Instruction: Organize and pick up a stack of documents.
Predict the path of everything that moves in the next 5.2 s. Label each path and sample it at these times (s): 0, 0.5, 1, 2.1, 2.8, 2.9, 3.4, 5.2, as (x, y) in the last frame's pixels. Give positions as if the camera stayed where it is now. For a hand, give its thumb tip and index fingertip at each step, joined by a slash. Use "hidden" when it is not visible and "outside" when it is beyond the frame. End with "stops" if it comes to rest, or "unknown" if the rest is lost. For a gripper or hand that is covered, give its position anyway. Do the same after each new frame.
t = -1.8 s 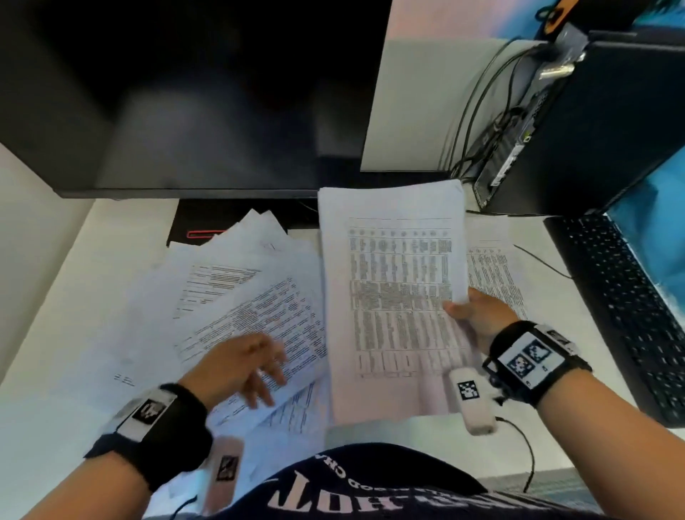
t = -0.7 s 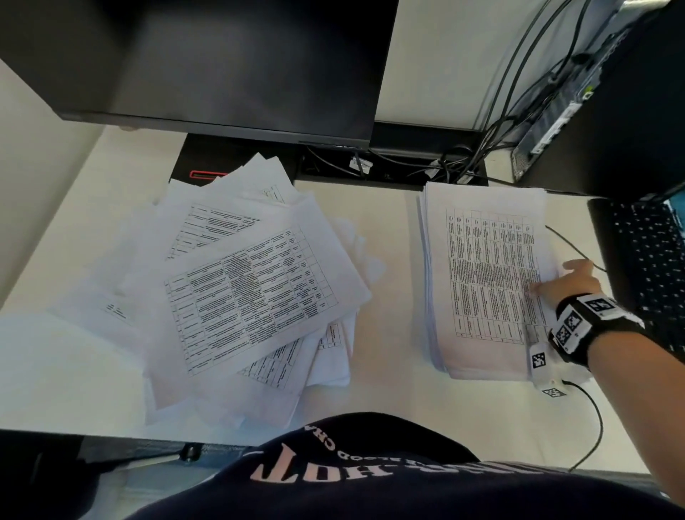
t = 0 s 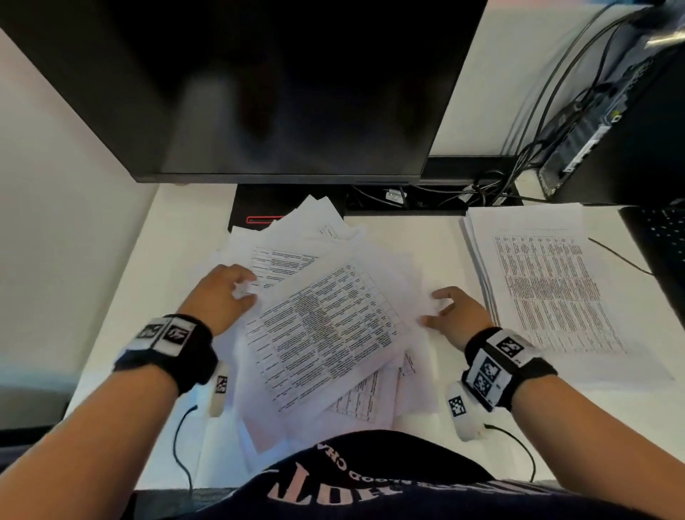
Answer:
sheaf of printed documents: (319, 332) (297, 344) (271, 347) (299, 327) (297, 327) (303, 308) (300, 320) (302, 322)
left hand: (254, 303)/(253, 286) (276, 292)/(276, 278) (264, 290)/(262, 298) (287, 260)/(293, 259) (252, 275)/(249, 270) (243, 263)/(240, 259) (252, 291)/(245, 290) (239, 313)/(246, 304)
right hand: (417, 317)/(431, 299) (387, 331)/(390, 322) (382, 314)/(398, 320) (380, 310)/(387, 298) (413, 325)/(403, 312) (415, 331)/(407, 320) (373, 336)/(358, 327) (402, 306)/(400, 306)

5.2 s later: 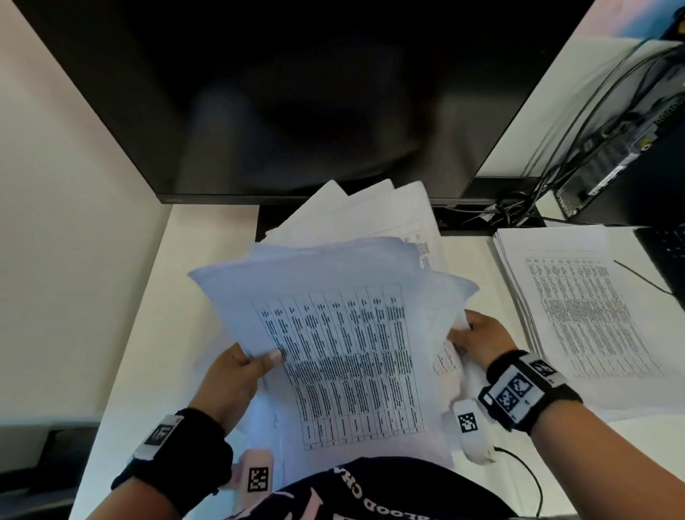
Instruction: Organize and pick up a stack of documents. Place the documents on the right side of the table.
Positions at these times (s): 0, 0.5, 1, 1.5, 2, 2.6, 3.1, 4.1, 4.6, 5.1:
sheaf of printed documents: (348, 354) (352, 321) (361, 356) (382, 316) (407, 240) (408, 252) (423, 232) (412, 237) (496, 300) hidden
left hand: (288, 349)/(290, 337) (291, 314)/(270, 300) (320, 313)/(302, 299) (318, 288)/(321, 261) (333, 254)/(318, 217) (322, 231)/(321, 205) (337, 215)/(350, 196) (356, 272)/(349, 248) (429, 328)/(426, 318) unknown
right hand: (447, 334)/(449, 335) (424, 355)/(427, 348) (414, 319)/(440, 324) (448, 296)/(454, 303) (464, 261)/(491, 236) (495, 227)/(562, 191) (521, 214)/(563, 140) (481, 283)/(484, 264) (557, 330)/(551, 321) unknown

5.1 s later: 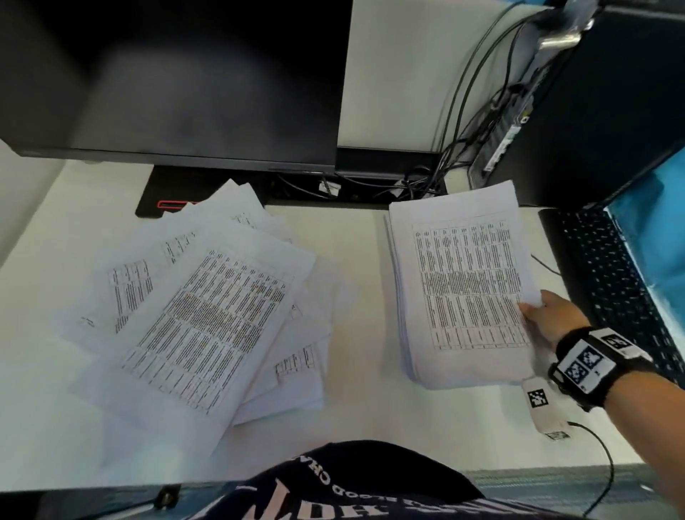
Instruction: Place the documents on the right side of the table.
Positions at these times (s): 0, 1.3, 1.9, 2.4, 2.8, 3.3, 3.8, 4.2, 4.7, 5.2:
sheaf of printed documents: (209, 327) (209, 327) (194, 330) (177, 321) (185, 323) (203, 326) (184, 316) (201, 318) (178, 333) (158, 353)

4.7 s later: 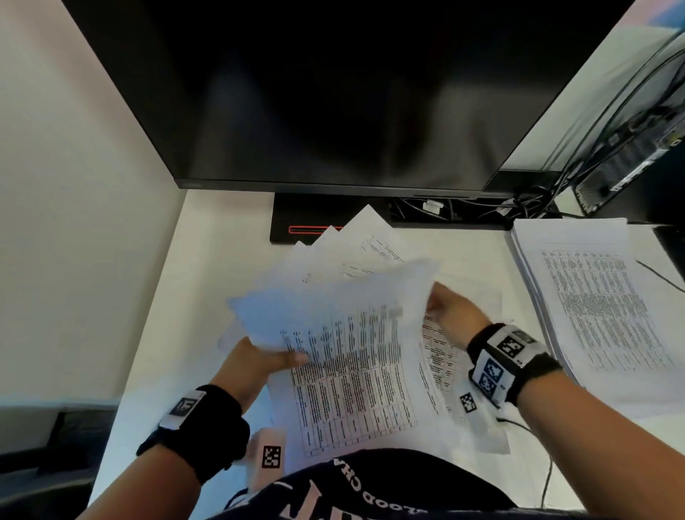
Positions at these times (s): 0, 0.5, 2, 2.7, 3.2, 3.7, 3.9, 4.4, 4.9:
sheaf of printed documents: (348, 365) (359, 394) (362, 330) (375, 256) (406, 225) (419, 206) (411, 225) (425, 192) (410, 190)
left hand: (313, 359)/(305, 329) (309, 390)/(299, 381) (293, 305)/(275, 293) (311, 227)/(305, 195) (344, 235)/(311, 197) (353, 212)/(339, 185) (356, 223)/(323, 193) (337, 206)/(339, 184) (352, 235)/(330, 203)
right hand: (433, 313)/(413, 291) (418, 295)/(419, 277) (424, 331)/(426, 327) (452, 265)/(449, 239) (466, 269)/(499, 245) (474, 246)/(488, 222) (466, 250)/(486, 225) (476, 244)/(483, 219) (433, 266)/(450, 243)

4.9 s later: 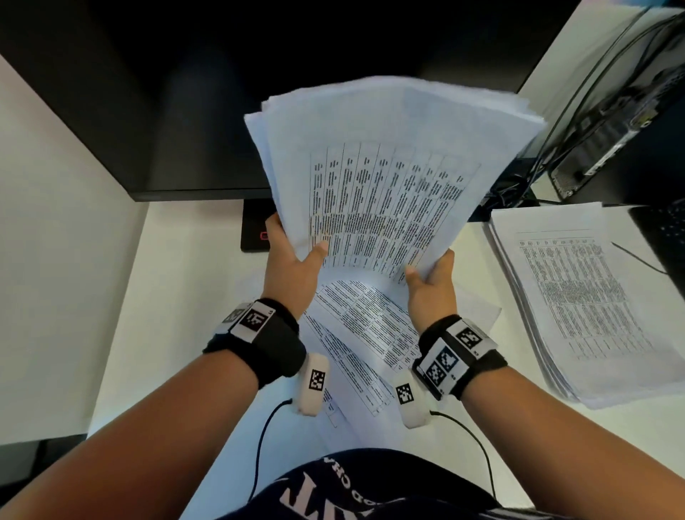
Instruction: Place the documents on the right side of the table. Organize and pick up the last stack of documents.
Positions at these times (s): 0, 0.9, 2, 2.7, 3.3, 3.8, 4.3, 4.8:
sheaf of printed documents: (383, 188) (403, 226) hidden hidden (567, 297) stops
thin sheaf of printed documents: (359, 332) (359, 332) (359, 332) (359, 332) (359, 332) (345, 316) (343, 337) (397, 316)
left hand: (322, 242)/(296, 209) (327, 272)/(329, 250) unknown
right hand: (409, 267)/(425, 241) (468, 265)/(463, 254) unknown

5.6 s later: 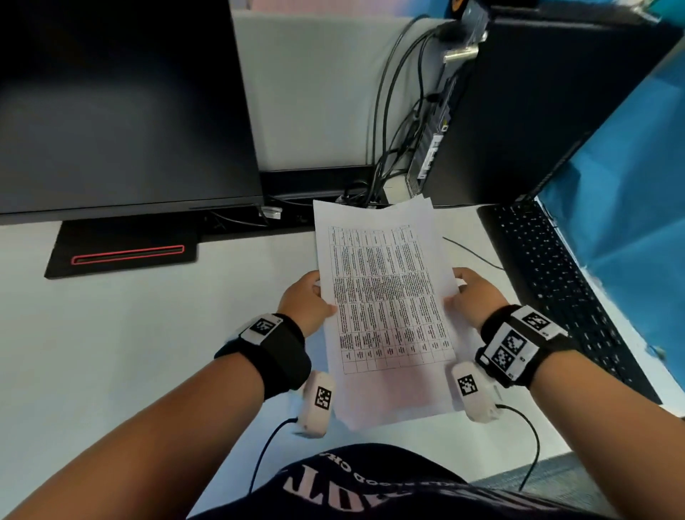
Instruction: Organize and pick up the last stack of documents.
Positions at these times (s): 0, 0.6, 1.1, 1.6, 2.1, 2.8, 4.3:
thick stack of printed documents: hidden hidden (383, 307) (349, 272) (334, 239) (323, 226) (307, 226)
left hand: (335, 308)/(332, 278) (344, 302)/(336, 294) (342, 315)/(341, 306) (294, 272)/(284, 250) (271, 257)/(239, 223) (243, 216)/(220, 189) (282, 254)/(260, 218)
right hand: (451, 298)/(444, 278) (434, 268)/(451, 275) (424, 285)/(430, 281) (407, 256)/(403, 234) (389, 253)/(410, 216) (400, 210)/(412, 172) (381, 174)/(414, 105)

